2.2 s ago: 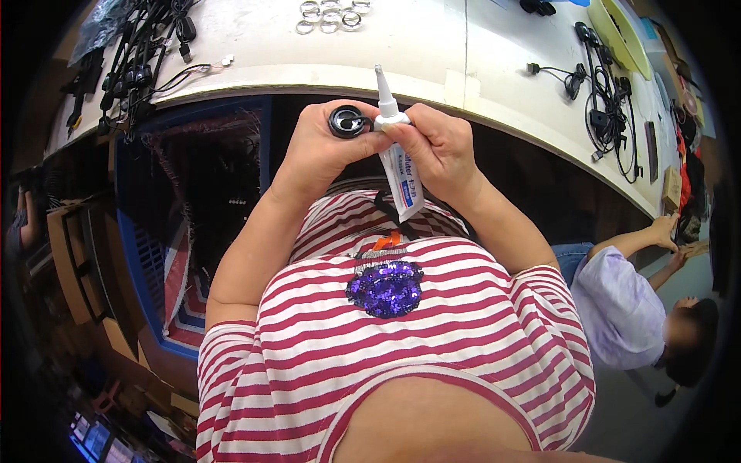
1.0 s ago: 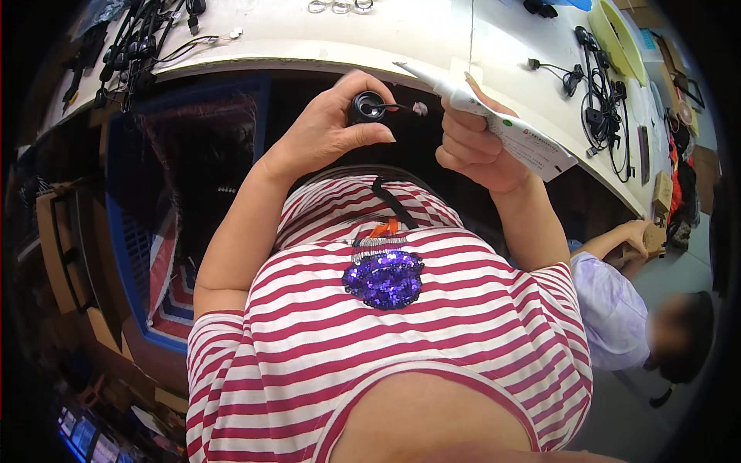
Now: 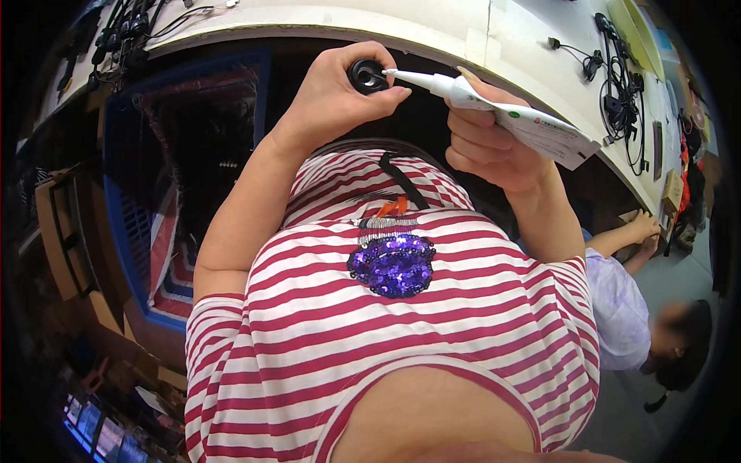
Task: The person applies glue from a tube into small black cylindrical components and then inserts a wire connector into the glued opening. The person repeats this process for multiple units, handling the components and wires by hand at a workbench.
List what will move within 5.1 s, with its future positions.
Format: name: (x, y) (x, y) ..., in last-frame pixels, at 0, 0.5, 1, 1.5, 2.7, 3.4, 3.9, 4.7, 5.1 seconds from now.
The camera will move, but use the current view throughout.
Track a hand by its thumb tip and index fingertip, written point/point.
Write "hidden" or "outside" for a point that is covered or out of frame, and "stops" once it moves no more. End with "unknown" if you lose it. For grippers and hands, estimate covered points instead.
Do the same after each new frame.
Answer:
white glue tube: (509, 116) (490, 116) (492, 107) (510, 81) outside stops
black gooseneck lamp with cable: (367, 76) (376, 81) (372, 74) (378, 53) (372, 38) (385, 95) (385, 65) (309, 37) (346, 27)
clear round lens: outside outside outside outside outside hidden hidden outside (419, 3)
left hand: (405, 97)/(392, 87) (405, 100)/(399, 83) (415, 99)/(398, 78) (405, 76)/(399, 54) (412, 48)/(409, 0) (389, 101)/(414, 81) (384, 82)/(407, 57) (319, 54)/(332, 21) (349, 39)/(368, 12)
right hand: (468, 72)/(494, 121) (450, 72)/(449, 113) (437, 65)/(437, 101) (494, 27)/(479, 49) (366, 119)/(369, 123) (368, 115)/(373, 126) (376, 130)/(386, 134) outside (421, 14)/(424, 4)

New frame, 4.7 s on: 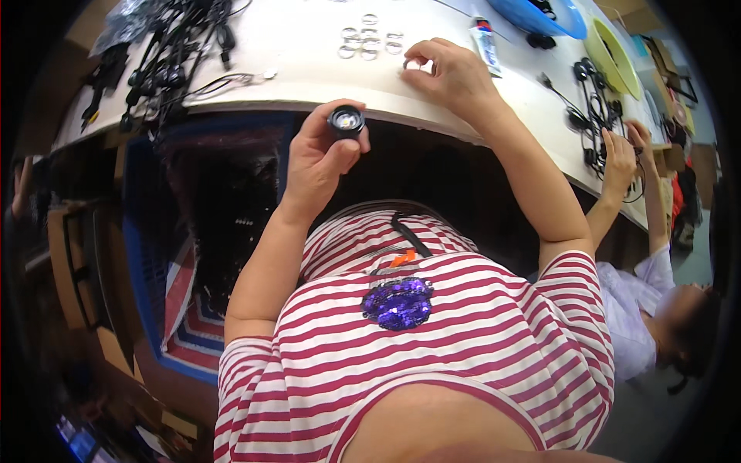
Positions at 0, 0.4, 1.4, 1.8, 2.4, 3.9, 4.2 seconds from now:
black gooseneck lamp with cable: (345, 120) (408, 104) (450, 117) (458, 113) (451, 113) (422, 135) (430, 143)
clear round lens: (412, 67) (434, 81) (434, 117) (436, 114) (430, 114) hidden hidden
black ring cap: (535, 41) (535, 41) (535, 41) (529, 36) (540, 59) (427, 122) (433, 130)
left hand: (358, 138)/(360, 104) (380, 126)/(387, 94) (414, 145)/(420, 132) (417, 138)/(417, 124) (412, 140)/(415, 125) (412, 149)/(416, 136) (422, 155)/(424, 141)
right hand: (411, 67)/(413, 58) (427, 90)/(428, 79) (467, 104)/(456, 80) (517, 40)/(534, 43) (542, 67)/(549, 56) (438, 136)/(421, 103) (442, 145)/(436, 113)

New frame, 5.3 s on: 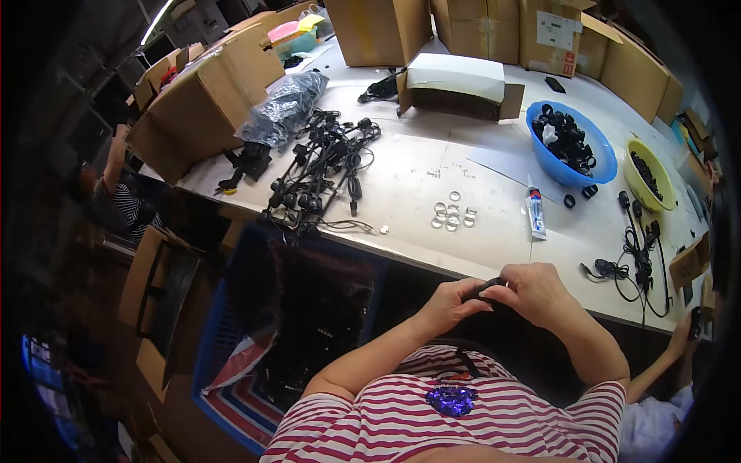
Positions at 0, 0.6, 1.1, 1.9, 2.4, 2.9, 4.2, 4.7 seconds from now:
black gooseneck lamp with cable: (486, 287) (441, 258) (680, 247) (624, 198) (617, 191) stops
black gooseneck lamp with cable: hidden hidden hidden hidden (297, 166) (263, 112) (346, 257) (373, 254)
black ring cap: (499, 282) (484, 260) hidden hidden hidden hidden hidden hidden
left hand: (485, 304)/(491, 289) (468, 274)/(468, 258) (435, 245)/(456, 229) (398, 233)/(400, 218) (306, 176)/(303, 169) (268, 130)/(270, 124) (318, 260)/(349, 239) (364, 283)/(381, 247)
right hand: (491, 299)/(505, 279) (481, 297)/(488, 275) (683, 200)/(668, 188) (639, 231)/(642, 218) (463, 221)/(459, 215) (468, 216)/(463, 210) (432, 326)/(427, 312) (456, 323)/(453, 317)

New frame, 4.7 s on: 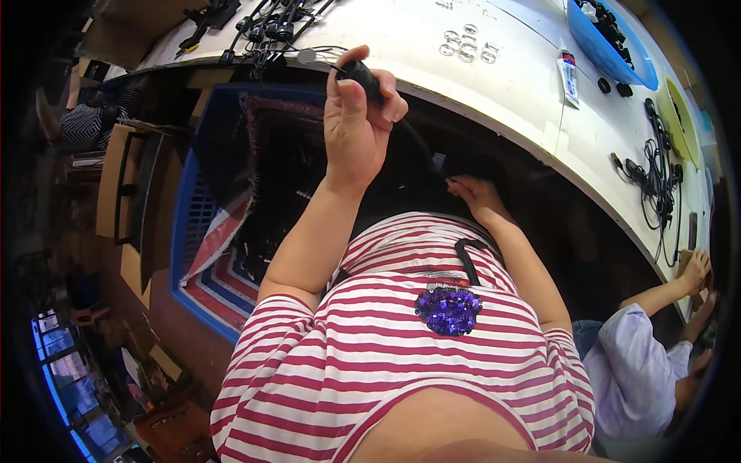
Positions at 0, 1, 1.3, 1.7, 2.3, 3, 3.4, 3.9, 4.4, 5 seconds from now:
black gooseneck lamp with cable: (357, 79) (476, 191) (466, 163) (458, 164) (461, 171) (469, 168) (470, 157) (468, 159) (470, 153) (468, 180)
left hand: (339, 90)/(368, 53) (473, 197)/(482, 179) (438, 140)/(441, 141) (445, 153)/(442, 153) (447, 168)/(450, 165) (459, 168)/(460, 168) (461, 153)/(461, 155) (457, 152)/(460, 160) (463, 192)/(462, 148) (462, 194)/(472, 175)
right hand: (456, 185)/(452, 177) (479, 163)/(474, 159) (468, 171)/(475, 165) (464, 166)/(464, 162) (470, 171)/(462, 173) (477, 170)/(473, 158) (478, 173)/(480, 162) (480, 175)/(477, 165) (486, 150)/(479, 143) (496, 158)/(494, 150)

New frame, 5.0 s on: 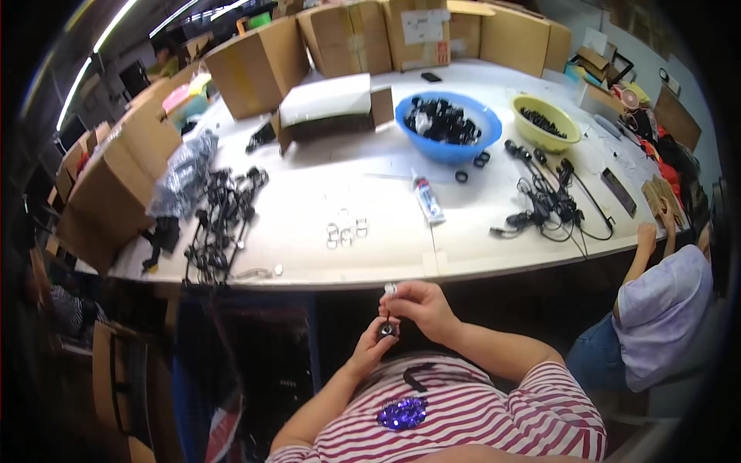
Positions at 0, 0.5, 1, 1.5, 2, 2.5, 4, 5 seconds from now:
white glue tube: (427, 199) (427, 199) (424, 202) (381, 287) (384, 297) (394, 318) (398, 316) (412, 309)
black gooseneck lamp with cable: (387, 330) (327, 299) (340, 290) (342, 280) (348, 289) (359, 304) stops
left hand: (393, 339)/(395, 321) (343, 296)/(344, 298) (367, 289)/(359, 286) (366, 278)/(368, 272) (377, 289)/(375, 279) (387, 309)/(385, 295) (391, 307)/(387, 299) (382, 303)/(382, 288)
right hand: (390, 309)/(387, 305) (407, 286)/(389, 276) (421, 198)/(432, 194) (383, 283)/(390, 281) (380, 283)/(389, 281) (385, 303)/(399, 304) (385, 298)/(402, 302) (382, 291)/(384, 312)

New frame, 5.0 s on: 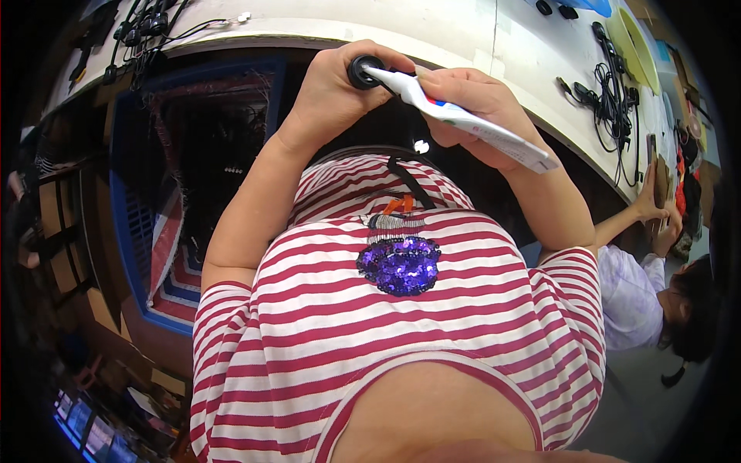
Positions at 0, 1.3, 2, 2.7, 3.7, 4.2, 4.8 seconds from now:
white glue tube: (463, 119) hidden outside stops
black gooseneck lamp with cable: (366, 72) (368, 59) (337, 39) (384, 43) (346, 54) (361, 62) (381, 74)
left hand: (400, 89)/(409, 68) (385, 78)/(396, 53) (383, 36)/(381, 4) (426, 65)/(426, 20) (376, 75)/(374, 32) (400, 85)/(397, 47) (401, 86)/(415, 64)
right hand: (423, 71)/(413, 104) outside (362, 127)/(358, 122) (365, 128)/(372, 131) (377, 122)/(370, 114) (378, 123)/(374, 107) (392, 116)/(386, 113)

